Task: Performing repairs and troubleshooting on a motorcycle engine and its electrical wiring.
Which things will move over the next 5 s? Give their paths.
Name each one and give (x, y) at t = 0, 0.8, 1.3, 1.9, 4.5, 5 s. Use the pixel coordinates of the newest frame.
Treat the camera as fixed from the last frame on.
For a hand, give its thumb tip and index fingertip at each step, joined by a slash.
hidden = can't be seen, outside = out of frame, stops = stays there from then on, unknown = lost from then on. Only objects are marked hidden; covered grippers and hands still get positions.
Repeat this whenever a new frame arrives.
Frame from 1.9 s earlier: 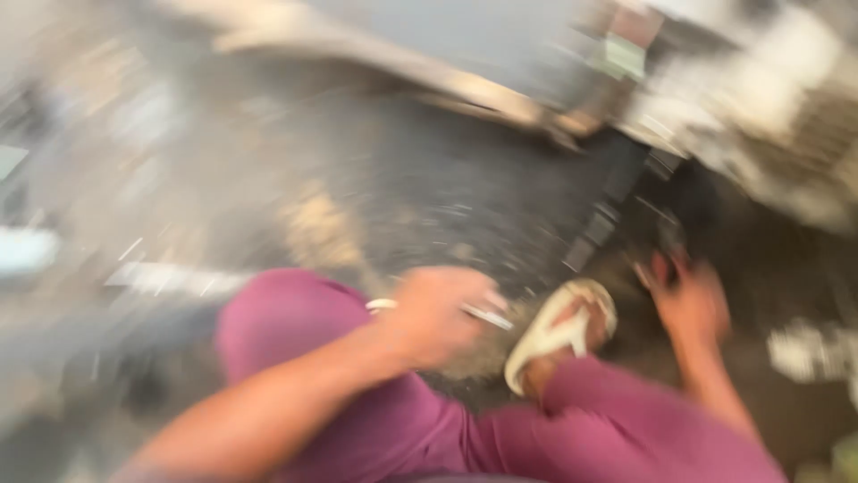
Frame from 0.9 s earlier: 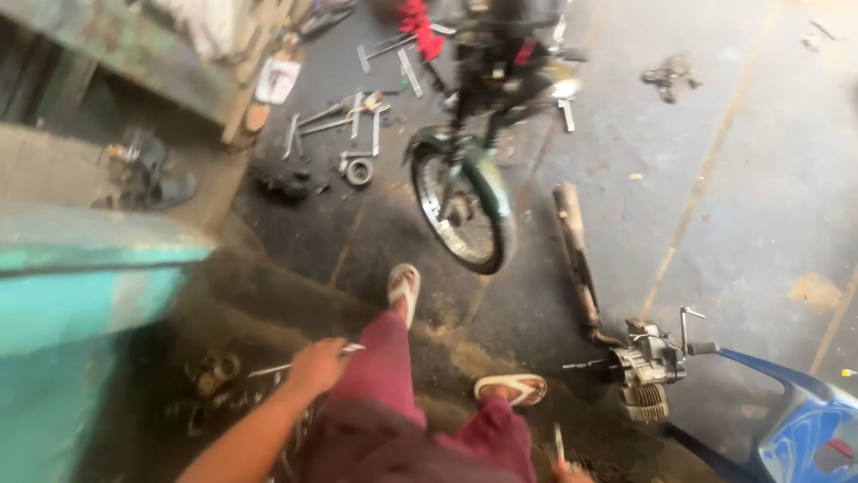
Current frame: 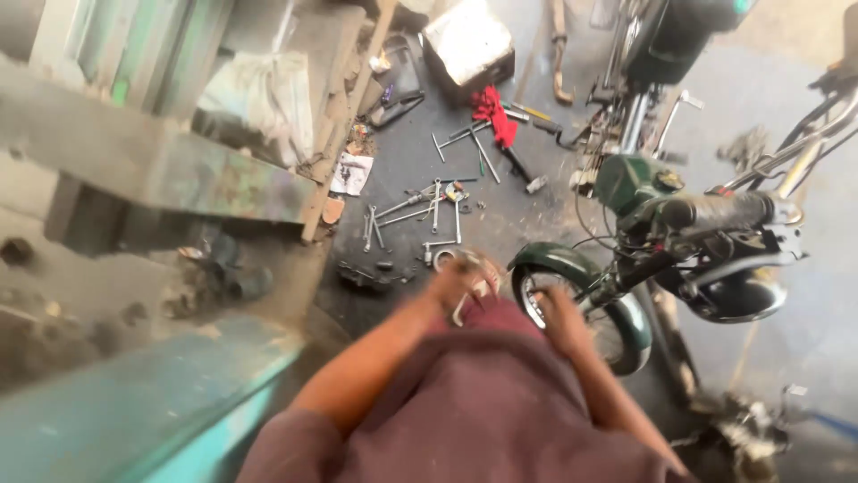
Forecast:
red-handled pliers: (546, 279) outside outside (556, 81) hidden (526, 97)
long steel flathead screwdriver: (431, 280) outside outside (550, 79) hidden hidden
left hand: (485, 267)/(490, 262) outside outside (544, 86)/(538, 75) unknown
right hand: (534, 301)/(539, 290) (389, 251)/(394, 255) (423, 111)/(424, 118) (493, 153)/(489, 151) (431, 180)/(435, 186) (429, 178)/(428, 183)

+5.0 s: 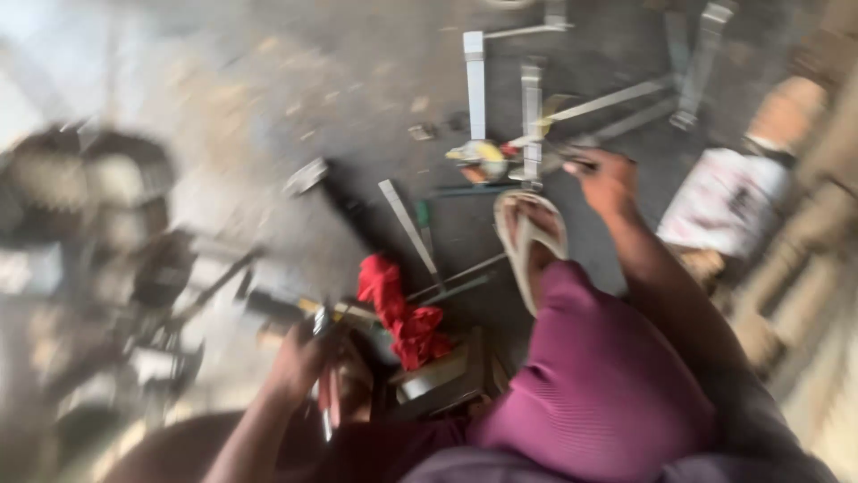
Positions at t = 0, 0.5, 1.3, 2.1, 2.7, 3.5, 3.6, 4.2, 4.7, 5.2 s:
red-handled pliers: (323, 356) (291, 397) outside outside outside outside (214, 477) (159, 335) stops
long steel flathead screwdriver: hidden (304, 359) outside outside outside (150, 472) (142, 482) outside outside outside
left hand: (339, 324)/(341, 338) (326, 350)/(325, 353) outside outside outside outside/(173, 453) (137, 476)/(113, 455) outside/(184, 463) outside outside
right hand: (566, 171)/(570, 160) (466, 133)/(466, 131) (187, 261)/(185, 253) (193, 275)/(181, 252) (185, 274)/(165, 262) (225, 386)/(224, 359) (240, 437)/(222, 401) (220, 326)/(178, 277) (221, 318)/(177, 274) (219, 318)/(171, 276)

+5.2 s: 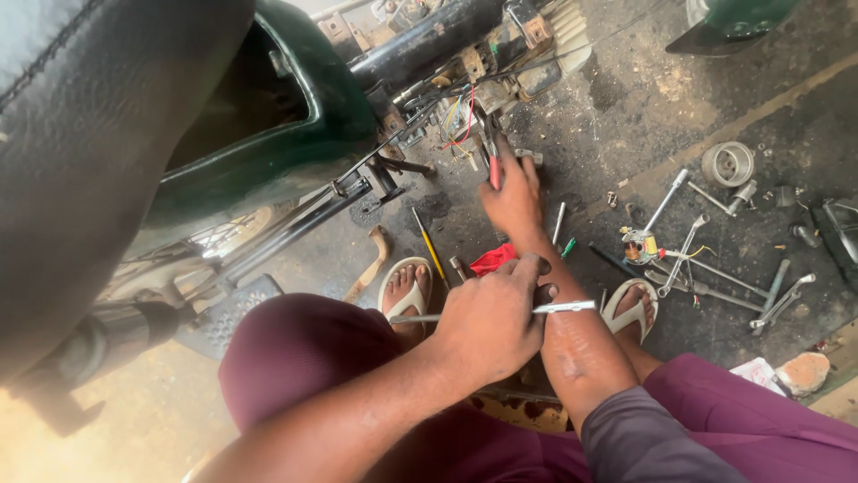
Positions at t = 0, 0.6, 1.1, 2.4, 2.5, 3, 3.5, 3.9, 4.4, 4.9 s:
red-handled pliers: (491, 154) (496, 148) (565, 221) stops
long steel flathead screwdriver: (493, 313) (487, 309) (487, 305) (506, 310) (501, 296) (499, 315) (492, 325) stops
red cloth rag: (493, 260) (493, 260) (493, 260) (493, 260) (493, 260) (519, 276) (481, 136) (470, 135) (503, 159) (492, 133)
left hand: (538, 306)/(534, 268) (531, 307)/(530, 266) (523, 309)/(522, 273) (534, 324)/(539, 279) (530, 323)/(538, 265) (534, 321)/(533, 273) (531, 330)/(539, 289) (539, 318)/(546, 281) (545, 323)/(546, 270) (551, 320)/(547, 279)
right hand: (490, 185)/(507, 130) (492, 182)/(507, 127) (550, 225)/(569, 203) (534, 166)/(535, 159) (549, 209)/(548, 211) (546, 237)/(543, 231) (488, 119)/(493, 114) (486, 127)/(487, 123) (519, 157)/(522, 152) (490, 123)/(492, 113)

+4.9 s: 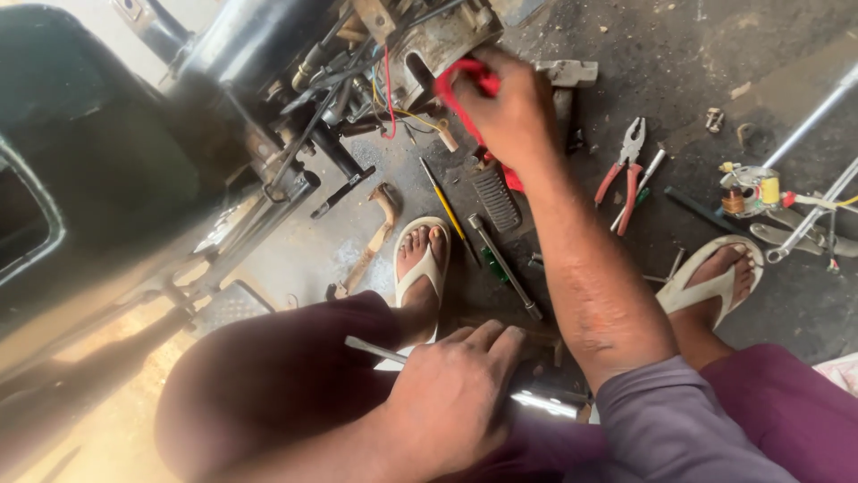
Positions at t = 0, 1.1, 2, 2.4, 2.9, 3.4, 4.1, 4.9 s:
long steel flathead screwdriver: (461, 378) (449, 342) (461, 249) (483, 280) (483, 291) stops
red cloth rag: (469, 91) (493, 417) (524, 305) stops
stator coil plate with wires: (752, 190) (752, 190) (752, 190) (760, 171) (514, 317) (472, 229) (456, 94) (447, 90)
left hand: (501, 413)/(509, 350) (445, 296)/(474, 298) (463, 224)/(446, 231) (482, 234)/(455, 225) (473, 340)/(477, 259) (426, 254)/(416, 210) (407, 157)/(392, 134) (419, 129)/(386, 90)
right hand: (458, 82)/(463, 60) (506, 382)/(492, 353) (685, 208)/(754, 195) (714, 192)/(789, 178) (529, 321)/(505, 373) (498, 255)/(513, 184) (473, 114)/(490, 56) (460, 104)/(483, 46)

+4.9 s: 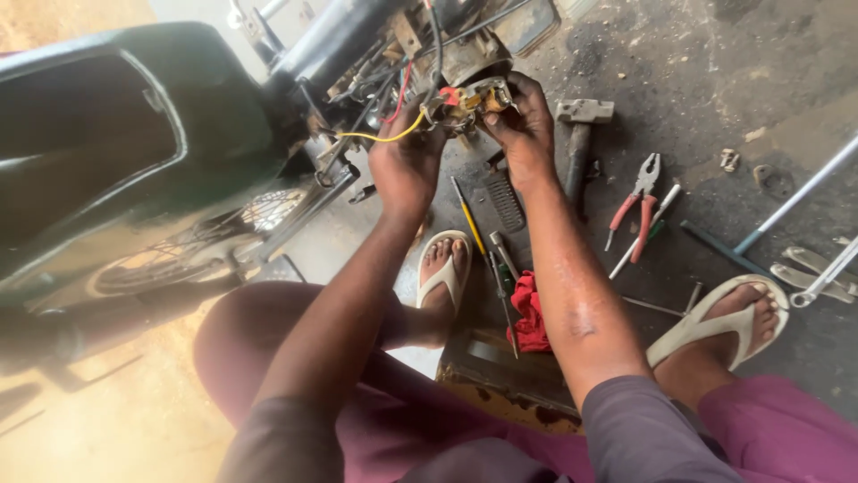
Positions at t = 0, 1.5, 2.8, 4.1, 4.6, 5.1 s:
red cloth rag: (528, 313) (528, 313) (528, 313) (528, 313) (553, 311) (456, 227)
stator coil plate with wires: (473, 103) (463, 86) (472, 75) (465, 88) stops
left hand: (447, 128)/(425, 96) (433, 87)/(405, 60) (477, 104)/(458, 78) (450, 349)/(452, 329) (532, 310)/(549, 253) (541, 224)/(548, 209)
right hand: (485, 118)/(507, 75) (487, 107)/(505, 85) (493, 96)/(509, 76) (667, 213)/(683, 217) (576, 300)/(585, 276) (521, 365)/(522, 341)

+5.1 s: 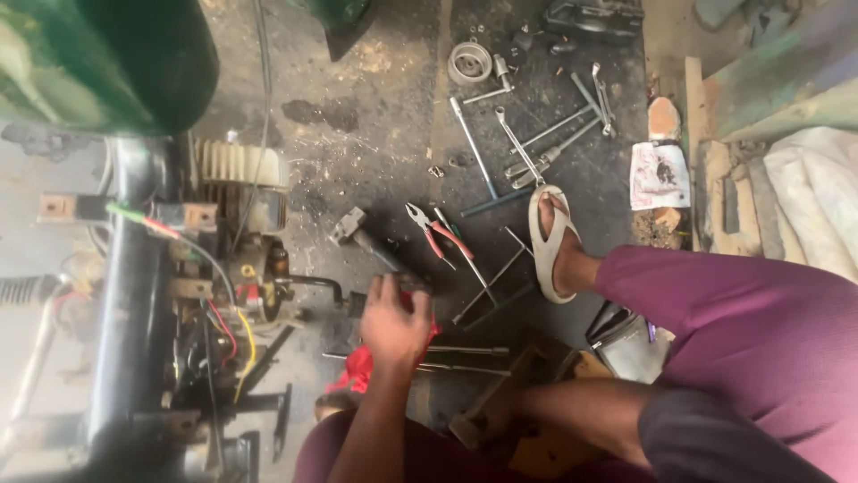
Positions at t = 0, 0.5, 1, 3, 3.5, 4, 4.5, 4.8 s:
red cloth rag: (373, 352) (398, 335) (408, 350) (451, 275) (484, 306) (476, 319) stops
small wooden stool with yellow top: (543, 409) (557, 394) (568, 322) hidden hidden hidden hidden hidden
thin yellow screwdriver: (372, 365) (372, 365) (372, 365) (372, 365) (372, 365) (359, 385) (351, 393) (344, 409)
left hand: (411, 291)/(403, 280) (416, 283)/(407, 281) (404, 288)/(393, 273) (491, 313)/(478, 302) (435, 318)/(439, 335) (381, 391)/(380, 400) (376, 376)/(374, 378) (373, 385)/(368, 389)
right hand: (520, 392)/(499, 381) (508, 435)/(530, 427) (532, 338)/(583, 331) (513, 160)/(504, 153) (474, 264)/(472, 260) (487, 294)/(477, 290) (453, 369)/(430, 350) (457, 373)/(433, 363)

